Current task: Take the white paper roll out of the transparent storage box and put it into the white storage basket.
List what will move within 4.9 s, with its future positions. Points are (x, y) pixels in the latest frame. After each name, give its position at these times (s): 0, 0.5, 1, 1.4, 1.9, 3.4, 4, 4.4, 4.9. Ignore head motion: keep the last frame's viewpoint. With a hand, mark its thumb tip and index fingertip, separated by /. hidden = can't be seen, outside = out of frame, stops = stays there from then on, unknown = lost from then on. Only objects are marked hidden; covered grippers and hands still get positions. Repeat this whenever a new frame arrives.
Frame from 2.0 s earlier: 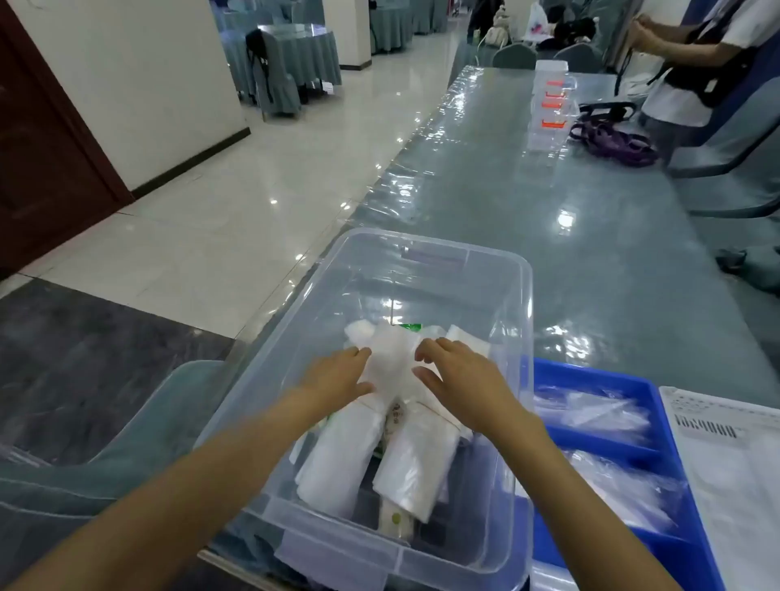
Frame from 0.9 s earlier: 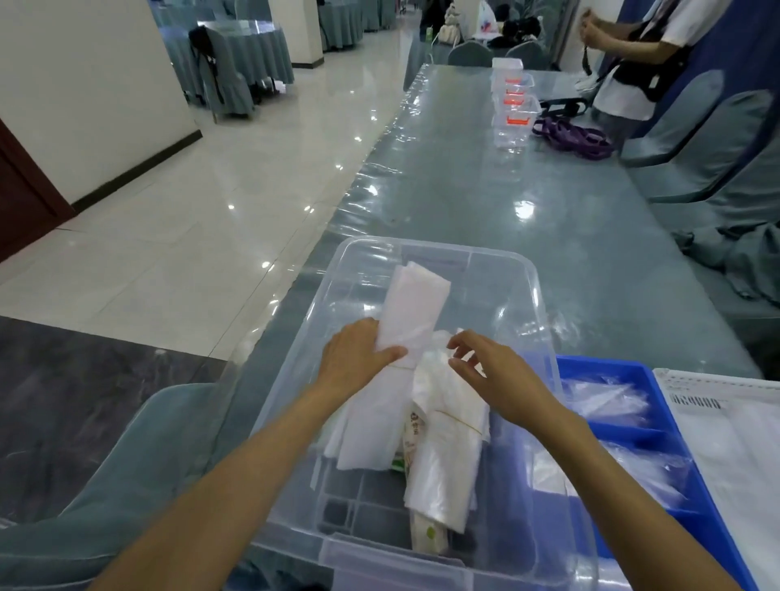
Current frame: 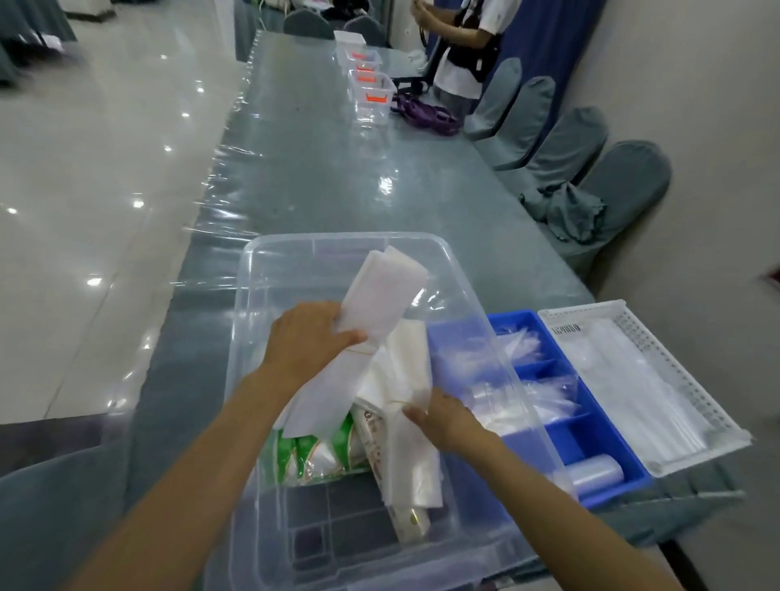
banded bundle of white plastic bags: (353, 345) (352, 346) (341, 346) (339, 339) (392, 237) outside (724, 344) (706, 358) (704, 377)
banded bundle of glossy white plastic bags: (405, 412) (381, 413) (386, 404) (404, 396) (461, 298) outside (745, 343) (723, 335) (723, 339)
left hand: (365, 327)/(335, 318) (369, 327)/(339, 321) (359, 325)/(328, 333) (357, 314)/(321, 326) (390, 218)/(331, 241) (737, 325)/(670, 333) (638, 332)/(621, 344) (620, 347)/(616, 360) (606, 357)/(602, 366)
right hand: (406, 406)/(424, 398) (389, 401)/(411, 395) (389, 394)/(411, 381) (411, 378)/(422, 364) (472, 290)/(489, 272) outside (742, 344)/(751, 333) (717, 332)/(724, 319) (719, 333)/(714, 321)

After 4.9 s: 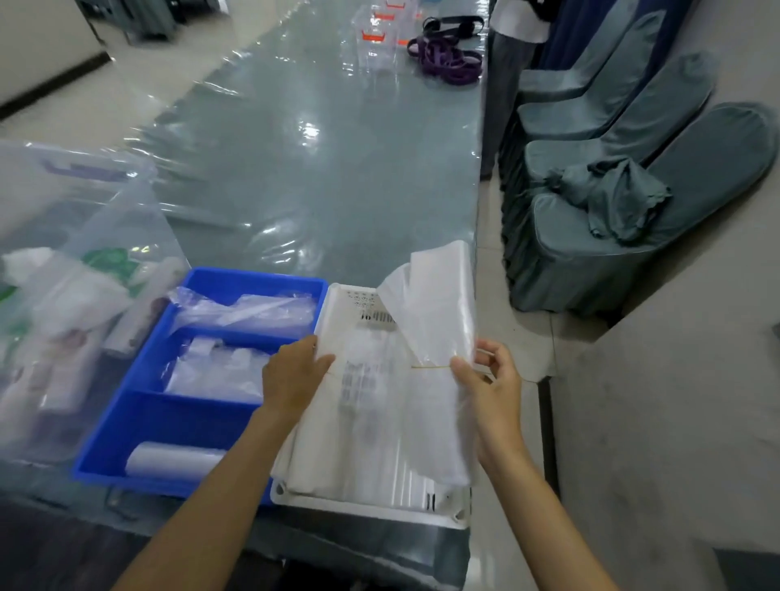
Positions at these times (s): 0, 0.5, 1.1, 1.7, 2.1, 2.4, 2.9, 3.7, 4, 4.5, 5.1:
banded bundle of white plastic bags: (319, 396) (350, 387) (307, 415) stops
banded bundle of glossy white plastic bags: (436, 364) (449, 371) (414, 359) (348, 348) (314, 348) (312, 358) (300, 361) (323, 360) (340, 376) (373, 393) (376, 409)
loose translucent white plastic bag: (375, 414) (375, 414) (375, 414) (375, 414) (375, 414) (375, 414) (401, 390) (401, 380) (431, 383) (478, 386) (433, 363)
left hand: (331, 350)/(315, 358) (349, 355)/(334, 345) (335, 339)/(329, 327) (344, 327)/(332, 307) (322, 328)/(311, 308) (325, 339)/(316, 315) (312, 345)/(305, 322) (329, 337)/(311, 314) (346, 353)/(325, 329) (373, 369)/(348, 345) (376, 349)/(377, 337)
right hand: (455, 357)/(470, 342) (465, 365)/(478, 350) (428, 348)/(442, 332) (368, 334)/(385, 322) (386, 375)/(398, 362) (374, 410)/(412, 384) (381, 416)/(397, 407) (417, 379)/(424, 380) (457, 381)/(467, 377) (504, 376)/(512, 372) (455, 359)/(460, 351)

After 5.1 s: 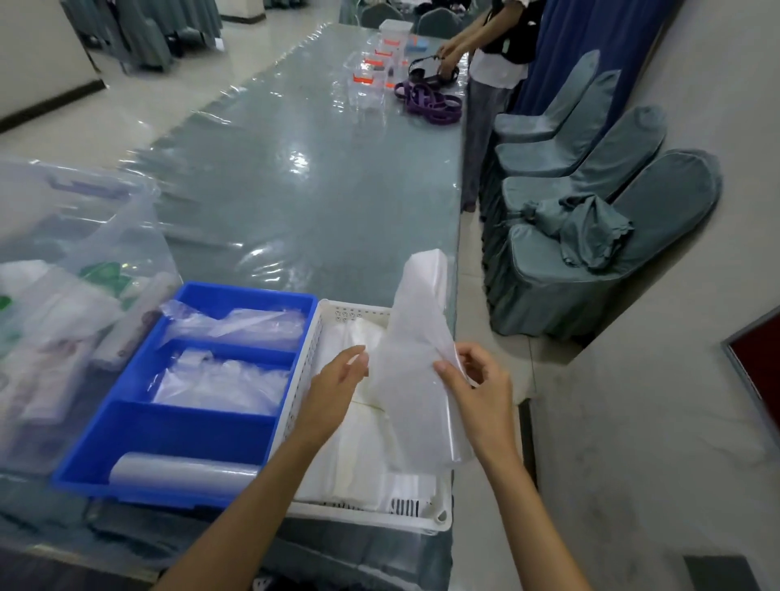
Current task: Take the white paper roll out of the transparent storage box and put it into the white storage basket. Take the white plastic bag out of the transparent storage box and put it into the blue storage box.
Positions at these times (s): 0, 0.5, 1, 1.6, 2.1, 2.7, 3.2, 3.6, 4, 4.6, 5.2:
loose translucent white plastic bag: (417, 366) (378, 395) (377, 411) (226, 340) stops
left hand: (364, 356)/(365, 347) (353, 376)/(346, 344) (364, 408)/(360, 363) (354, 416)/(352, 373) (278, 398)/(284, 364) outside outside outside outside outside (39, 283)/(68, 276)
right hand: (437, 363)/(441, 355) (402, 395)/(420, 377) (387, 441)/(401, 394) (382, 451)/(392, 405) (346, 402)/(347, 372) (41, 397)/(40, 373) outside outside outside (36, 249)/(38, 240) (44, 233)/(55, 230)

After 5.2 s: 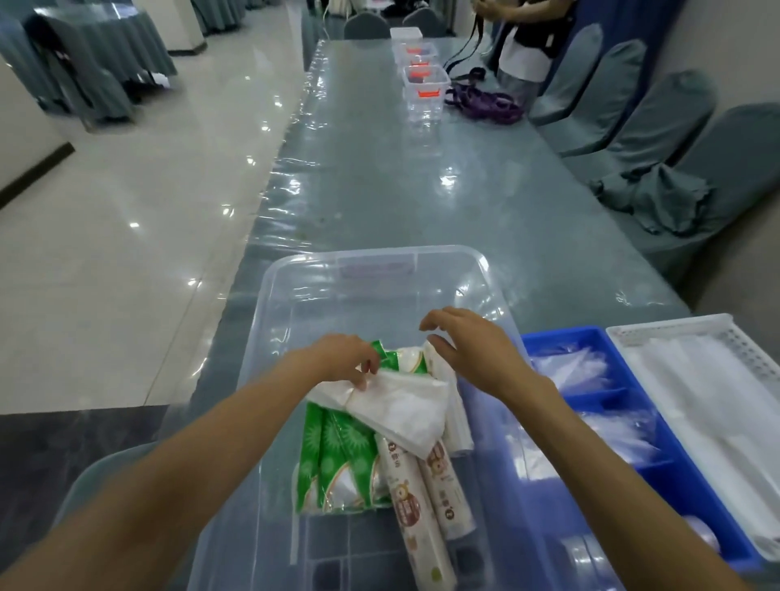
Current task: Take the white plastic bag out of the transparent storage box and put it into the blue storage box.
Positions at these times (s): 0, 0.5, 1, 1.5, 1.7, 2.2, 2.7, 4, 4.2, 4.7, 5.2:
small folded bundle of white plastic bags: (390, 408) (392, 410) (389, 405) (316, 365) (279, 358) (267, 344) (302, 279) outside outside (679, 398) (600, 413)
small banded bundle of white plastic bags: hidden hidden hidden (386, 403) (378, 405) (375, 399) (414, 336) outside outside outside (735, 391)
left hand: (363, 386)/(374, 369) (362, 404)/(371, 376) (368, 386)/(372, 360) (290, 346)/(283, 328) (253, 344)/(242, 331) (239, 332)/(226, 319) (273, 278)/(252, 272) outside outside/(778, 412) (654, 393)/(635, 380) (571, 405)/(574, 396)
right hand: (431, 333)/(423, 326) (426, 340)/(417, 333) (421, 342)/(416, 336) (383, 358)/(373, 354) (362, 376)/(363, 360) (357, 387)/(363, 361) (396, 307)/(408, 293) outside outside outside (728, 370)/(737, 362)

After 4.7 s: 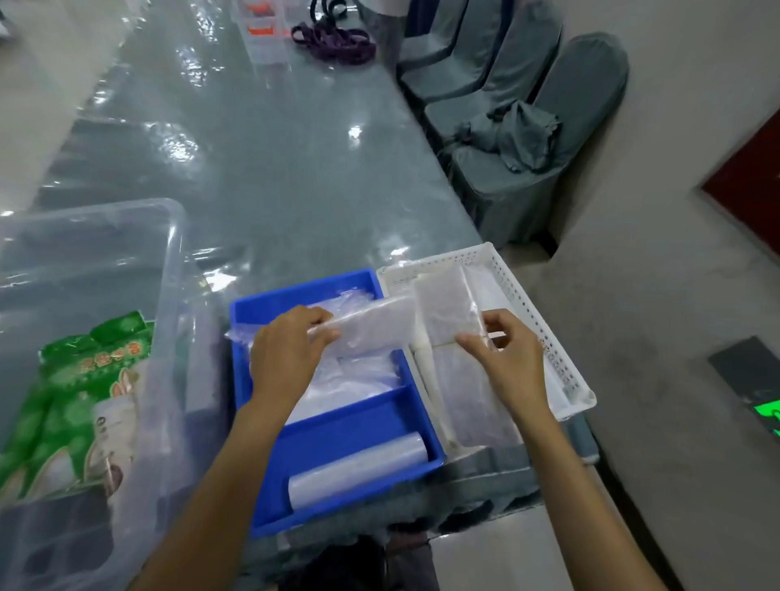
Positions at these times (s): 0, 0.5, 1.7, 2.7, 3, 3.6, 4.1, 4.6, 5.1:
small folded bundle of white plastic bags: (360, 329) (334, 354) (336, 378) (323, 375) (322, 375) (324, 364) stops
small banded bundle of white plastic bags: (461, 353) (425, 316) (367, 295) (311, 350) (309, 361) (307, 349) (323, 347) stops
small loose translucent plastic bag: (347, 384) (347, 384) (347, 384) (347, 384) (347, 384) (347, 384) (347, 384) (347, 384) (325, 395)
left hand: (335, 327)/(327, 317) (307, 349)/(311, 340) (302, 396)/(316, 371) (300, 375)/(302, 370) (298, 375)/(299, 367) (301, 368)/(301, 355) (302, 385)/(295, 368) (311, 392)/(291, 391) (295, 411)/(295, 396)
right hand: (456, 333)/(469, 322) (417, 296)/(429, 287) (360, 284)/(362, 270) (314, 342)/(301, 337) (315, 349)/(302, 341) (343, 345)/(328, 340) (348, 374)/(335, 364) (340, 385)/(335, 375) (362, 385)/(357, 389)

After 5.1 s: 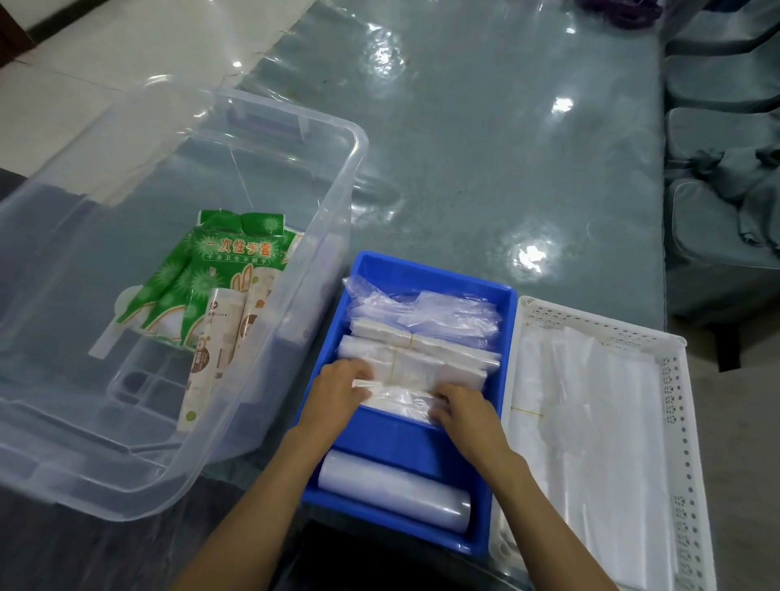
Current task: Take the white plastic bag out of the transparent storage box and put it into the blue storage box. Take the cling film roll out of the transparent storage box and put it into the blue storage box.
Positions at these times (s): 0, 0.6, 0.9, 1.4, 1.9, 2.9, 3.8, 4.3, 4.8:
small loose translucent plastic bag: (400, 400) (403, 393) (406, 388) (399, 388) (405, 393) (416, 409) stops
left hand: (364, 391)/(371, 377) (356, 367)/(366, 366) (357, 361)/(367, 363) (349, 384)/(363, 380) (371, 397)/(369, 373) (315, 340)/(326, 318) (75, 282)/(89, 261) (199, 258)/(209, 245) (235, 300)/(220, 301)
right hand: (439, 408)/(432, 408) (442, 387)/(439, 382) (453, 378)/(445, 370) (447, 407)/(430, 383) (444, 402)/(433, 379) (429, 350)/(420, 325) (171, 307)/(178, 284) (219, 245)/(222, 223) (233, 220)/(241, 205)

